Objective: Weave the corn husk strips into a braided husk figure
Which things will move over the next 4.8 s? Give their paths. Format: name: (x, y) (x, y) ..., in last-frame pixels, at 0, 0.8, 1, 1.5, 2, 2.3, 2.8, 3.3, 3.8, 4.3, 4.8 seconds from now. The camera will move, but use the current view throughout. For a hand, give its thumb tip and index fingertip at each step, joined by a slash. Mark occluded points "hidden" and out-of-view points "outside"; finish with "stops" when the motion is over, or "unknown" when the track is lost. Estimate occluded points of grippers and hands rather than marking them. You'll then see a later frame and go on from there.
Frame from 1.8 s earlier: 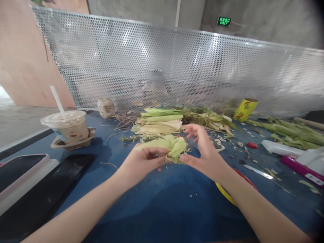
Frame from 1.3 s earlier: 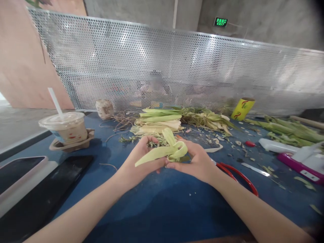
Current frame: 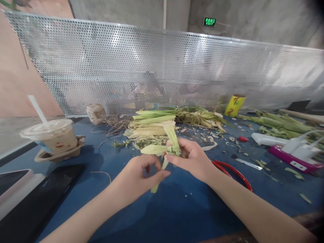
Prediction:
woven green corn husk strips: (169, 151) (157, 152) (156, 157) (158, 155) (165, 162) (160, 158) (163, 157) (166, 155) (166, 153) (162, 158) (165, 165)
left hand: (168, 171)/(155, 180) (163, 160)/(156, 152) (166, 165)/(155, 154) (163, 159)/(159, 157) (169, 164)/(165, 170) (156, 147)/(166, 150) (157, 154)/(162, 138) (166, 165)/(163, 175) (166, 166)/(165, 155) (167, 165)/(167, 167) (170, 169)/(170, 172)
right hand: (165, 158)/(164, 153) (165, 157)/(165, 160) (165, 162)/(164, 165) (170, 156)/(168, 158) (173, 145)/(175, 149) (163, 162)/(159, 143) (158, 161)/(160, 159) (163, 154)/(166, 156) (169, 147)/(165, 148) (166, 154)/(164, 150) (169, 152)/(165, 151)

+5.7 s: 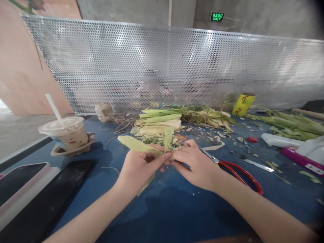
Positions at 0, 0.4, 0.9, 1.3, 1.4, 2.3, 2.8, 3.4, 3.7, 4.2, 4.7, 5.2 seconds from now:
woven green corn husk strips: (165, 153) (163, 150) (169, 154) (171, 157) (173, 153) (173, 150) (173, 154) (170, 157) (165, 152) (166, 153) stops
left hand: (171, 155)/(168, 163) (166, 149)/(165, 152) (171, 159)/(157, 131) (173, 165)/(152, 130) (176, 168)/(153, 133) (168, 151)/(172, 157) (174, 169)/(164, 173) unknown
right hand: (173, 161)/(174, 168) (176, 164)/(186, 171) (170, 162)/(170, 157) (169, 162)/(174, 161) (170, 158)/(174, 159) (173, 152)/(175, 157) (174, 147)/(171, 151) (174, 152)/(173, 153) (171, 155)/(170, 147) (176, 154)/(177, 157) (176, 155)/(176, 158) (180, 154)/(182, 162)

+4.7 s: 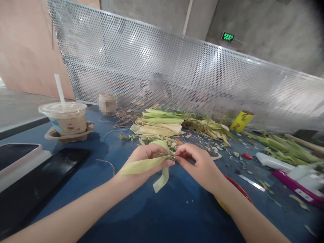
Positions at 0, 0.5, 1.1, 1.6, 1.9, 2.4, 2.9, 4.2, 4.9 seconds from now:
woven green corn husk strips: (168, 156) (170, 156) (174, 164) (173, 157) (173, 156) (173, 158) (165, 150) (169, 154) (169, 152)
left hand: (175, 161)/(170, 161) (173, 159)/(170, 164) (181, 168)/(179, 174) (170, 148)/(173, 165) (170, 148)/(176, 163) (179, 167)/(182, 168) (171, 154)/(174, 148) (168, 157)/(171, 156) (166, 152)/(166, 149)
right hand: (178, 158)/(177, 161) (182, 158)/(183, 167) (176, 156)/(181, 164) (172, 160)/(173, 161) (171, 159)/(171, 162) (173, 156)/(174, 155) (179, 166)/(165, 154) (173, 155)/(173, 152) (176, 156)/(182, 134)

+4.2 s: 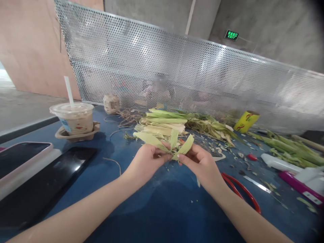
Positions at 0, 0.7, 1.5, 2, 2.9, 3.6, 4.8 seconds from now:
woven green corn husk strips: (174, 153) (173, 151) (174, 157) (174, 158) (178, 161) (177, 159) (172, 161)
left hand: (173, 157)/(175, 155) (171, 151)/(170, 148) (176, 159)/(174, 160) (179, 160)/(177, 160) (182, 168)/(186, 169) (181, 167)/(181, 172) (184, 171)/(180, 176)
right hand: (178, 155)/(178, 151) (181, 156)/(187, 134) (185, 166)/(177, 167) (184, 170)/(172, 169) (177, 161)/(183, 160) (179, 159)/(189, 163) (180, 161)/(174, 160)

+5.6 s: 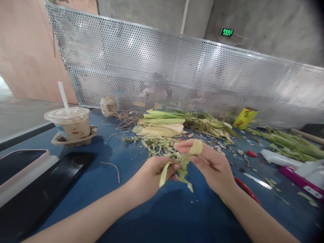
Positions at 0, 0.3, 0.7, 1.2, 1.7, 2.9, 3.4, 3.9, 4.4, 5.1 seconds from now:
woven green corn husk strips: (180, 167) (175, 166) (174, 161) (174, 161) (173, 161) (179, 158) (179, 162) (184, 157) (193, 145) (179, 158)
left hand: (180, 167)/(178, 180) (173, 157)/(170, 174) (174, 154)/(171, 171) (175, 172)/(177, 166) (178, 170)/(177, 167) (181, 172)/(180, 169) (182, 171)/(167, 148) (182, 169)/(167, 146) (176, 165)/(170, 148) (178, 162)/(175, 160)
right hand: (188, 159)/(178, 157) (185, 165)/(170, 153) (182, 162)/(180, 164) (184, 166)/(180, 173) (183, 166)/(175, 168) (175, 176)/(177, 140) (173, 183)/(174, 166) (176, 165)/(177, 162) (189, 146)/(191, 141) (180, 154)/(173, 152)

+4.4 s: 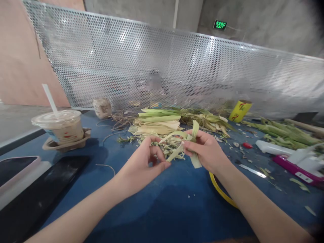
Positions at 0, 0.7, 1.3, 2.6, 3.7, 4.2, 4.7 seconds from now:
woven green corn husk strips: (186, 142) (173, 155) (170, 158) (168, 154) (174, 151) (170, 153) (170, 158)
left hand: (170, 163)/(164, 146) (172, 159)/(170, 158) (176, 166)/(171, 180) (165, 145)/(168, 166) (166, 147)/(170, 140) (164, 140)/(170, 138) (179, 163)/(172, 169)
right hand: (182, 143)/(185, 138) (174, 151)/(166, 150) (171, 157)/(170, 156) (174, 162)/(168, 143) (171, 152)/(176, 155) (175, 143)/(175, 157) (174, 155)/(174, 158)

